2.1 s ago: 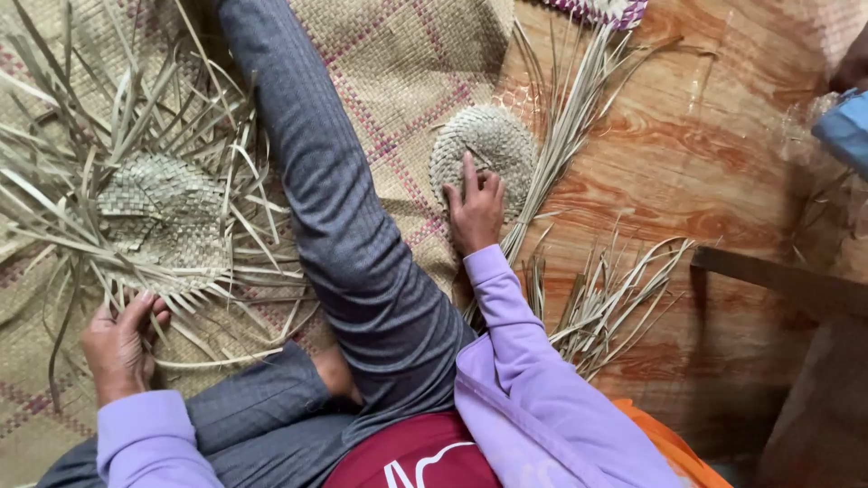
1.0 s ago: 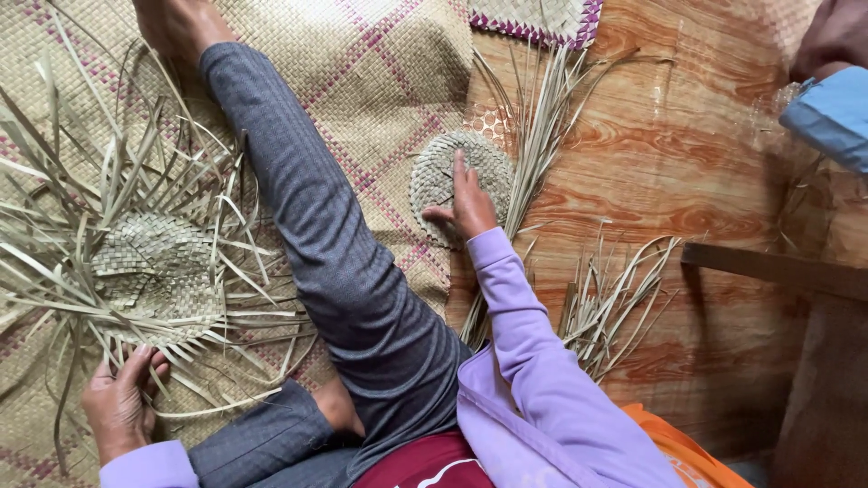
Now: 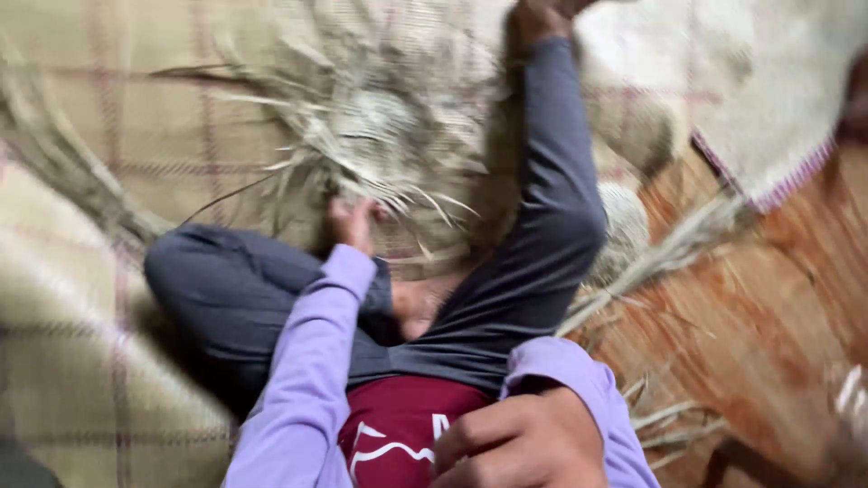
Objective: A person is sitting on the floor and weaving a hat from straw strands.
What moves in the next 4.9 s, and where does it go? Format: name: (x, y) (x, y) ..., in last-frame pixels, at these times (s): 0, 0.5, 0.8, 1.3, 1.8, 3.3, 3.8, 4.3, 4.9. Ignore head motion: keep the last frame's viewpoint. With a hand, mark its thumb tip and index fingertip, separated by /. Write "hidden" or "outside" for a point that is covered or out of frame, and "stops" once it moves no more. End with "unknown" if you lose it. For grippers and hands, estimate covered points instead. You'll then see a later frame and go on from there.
partly woven straw hat with loose strands: (380, 136) (434, 164) (431, 166) (434, 158) (435, 173) (432, 187) (442, 184) (439, 184) (452, 187)
left hand: (377, 199)/(358, 196) (407, 221)/(397, 223) (348, 171)/(348, 177) (369, 169)/(368, 167) (386, 198)/(379, 189) (393, 193)/(395, 210) (383, 196)/(387, 191) (400, 194)/(398, 202) (408, 192)/(403, 203)
right hand: outside (407, 168)/(410, 152) (395, 218)/(412, 188) (418, 216)/(405, 195) (429, 237)/(418, 218) (428, 190)/(447, 154) (372, 176)/(387, 167) (441, 180)/(448, 170) (406, 218)/(404, 207)

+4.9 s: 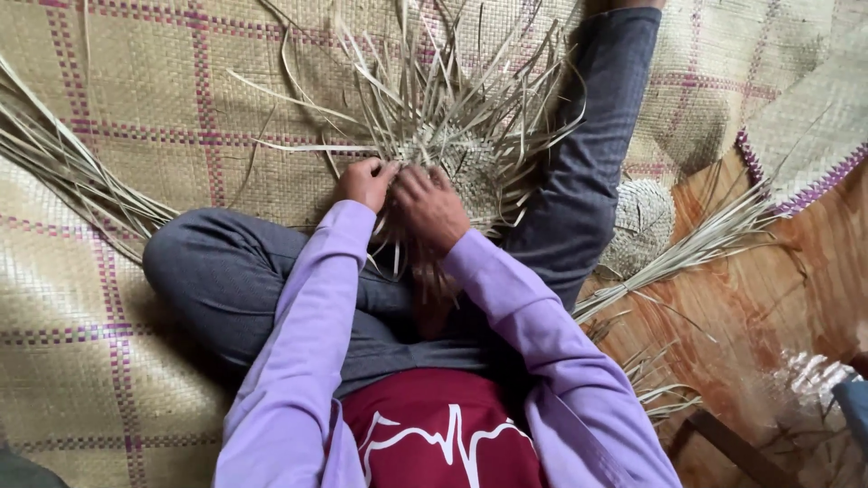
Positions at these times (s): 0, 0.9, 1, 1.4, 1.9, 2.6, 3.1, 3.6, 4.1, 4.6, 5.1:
partly woven straw hat with loose strands: (448, 169) (446, 171) (446, 172) (448, 181) (441, 186) (444, 185) stops
left hand: (397, 169)/(388, 179) (401, 172)/(388, 188) (400, 172)/(387, 186) (401, 172)/(388, 185) (406, 176)/(389, 190) (378, 185)/(391, 179) (397, 182)/(395, 177) (403, 175)/(396, 183) (399, 175)/(393, 179) (387, 186)/(372, 164) (382, 179)/(374, 182)
right hand: (398, 199)/(396, 187) (462, 222)/(456, 181) (464, 225)/(458, 190) (496, 197)/(502, 186) (471, 204)/(473, 205) (412, 177)/(419, 171) (411, 175)/(422, 171) (408, 191)/(407, 183) (415, 193)/(417, 193) (402, 176)/(407, 147) (403, 186)/(402, 183)

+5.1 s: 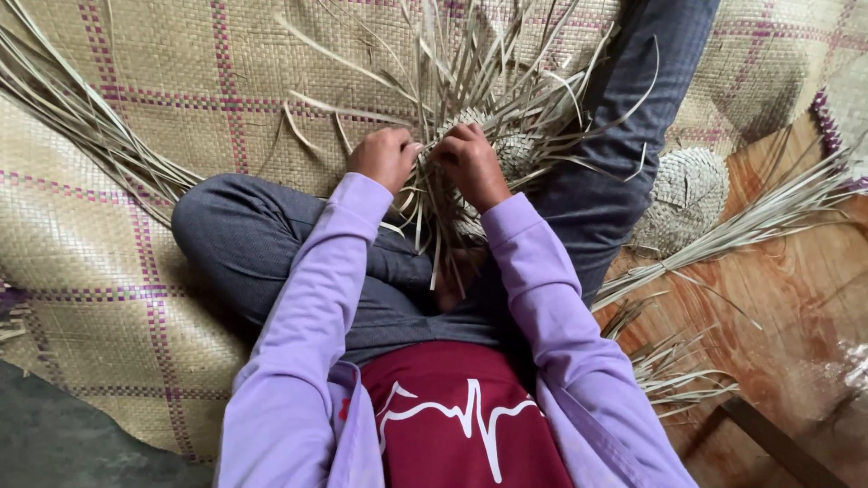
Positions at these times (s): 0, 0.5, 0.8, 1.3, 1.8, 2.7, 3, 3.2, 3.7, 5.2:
left hand: (415, 150)/(406, 153) (411, 150)/(412, 152) (412, 150)/(414, 149) (414, 152)/(418, 151) (416, 152)/(416, 151) (416, 147)/(415, 151) (414, 150)/(414, 147) (413, 154)/(416, 148) (418, 149)/(423, 146) (424, 144)/(424, 147)
right hand: (436, 159)/(434, 156) (421, 169)/(429, 165) (421, 168)/(424, 160) (418, 163)/(420, 163) (426, 151)/(441, 155) (434, 150)/(431, 139) (422, 142)/(427, 137) (427, 135)/(425, 131) (431, 153)/(430, 152) (438, 167)/(441, 164)

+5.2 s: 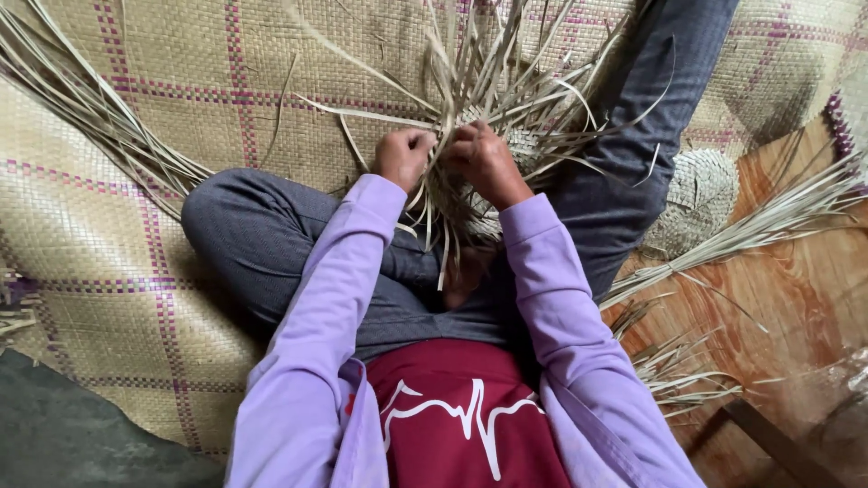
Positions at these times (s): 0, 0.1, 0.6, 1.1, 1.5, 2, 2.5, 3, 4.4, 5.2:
left hand: (432, 139)/(432, 142) (435, 141)/(434, 150) (434, 144)/(431, 143) (436, 145)/(434, 153) (436, 150)/(440, 147) (432, 139)/(426, 154) (306, 59)/(282, 32) (418, 144)/(411, 150) (420, 147)/(417, 147) (421, 149)/(423, 146)
right hand: (446, 163)/(449, 160) (451, 163)/(452, 167) (449, 119)/(454, 114) (445, 158)/(451, 157) (434, 172)/(441, 155) (439, 145)/(442, 131) (437, 146)/(435, 138) (448, 125)/(445, 117) (478, 115)/(487, 113) (440, 161)/(433, 136)

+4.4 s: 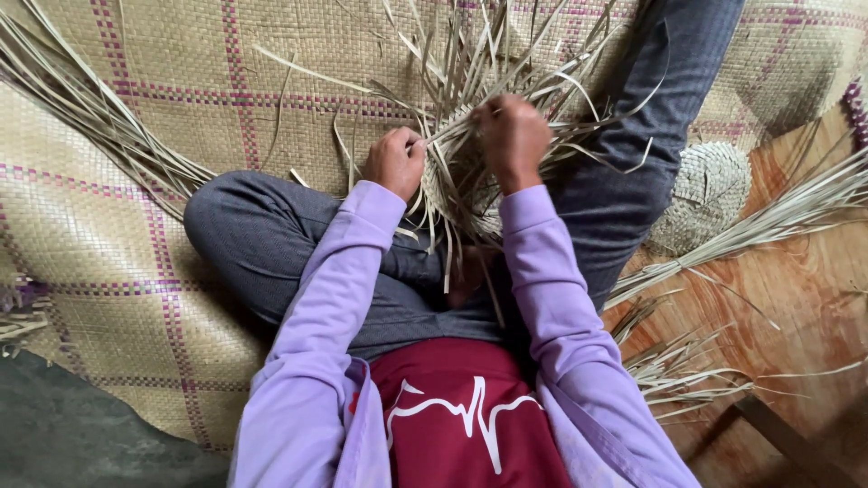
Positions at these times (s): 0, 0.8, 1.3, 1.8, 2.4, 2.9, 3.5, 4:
left hand: (422, 145)/(419, 145) (424, 146)/(425, 144) (425, 146)/(424, 143) (416, 145)/(425, 139) (427, 143)/(433, 134) (434, 140)/(433, 147) (435, 144)/(437, 142) (433, 149)/(431, 148)
right hand: (480, 111)/(489, 110) (442, 159)/(435, 133) (449, 122)/(448, 107) (425, 144)/(434, 133) (438, 128)/(439, 125) (448, 160)/(447, 159) (444, 128)/(454, 119) (450, 169)/(445, 149)

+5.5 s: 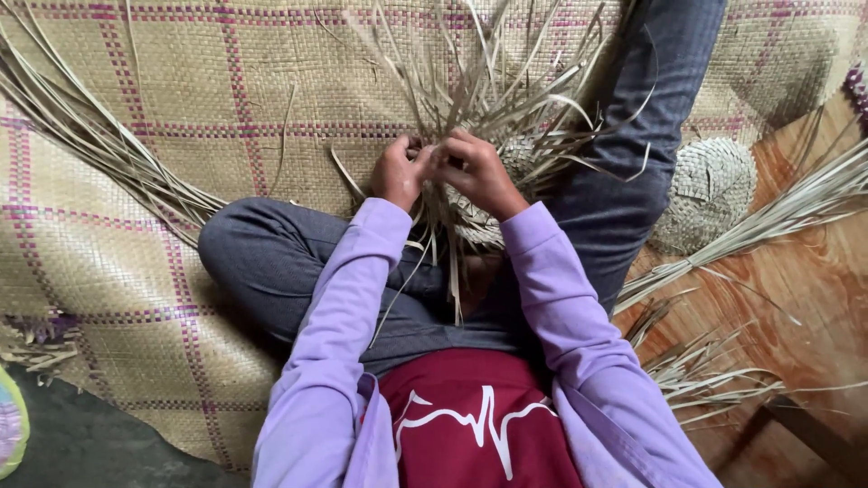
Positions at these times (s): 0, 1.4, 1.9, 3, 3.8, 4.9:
right hand: (427, 168)/(436, 165) (427, 153)/(429, 149) (430, 145)/(437, 141) (431, 153)/(429, 142) (435, 131)/(436, 130) (438, 138)/(444, 133)

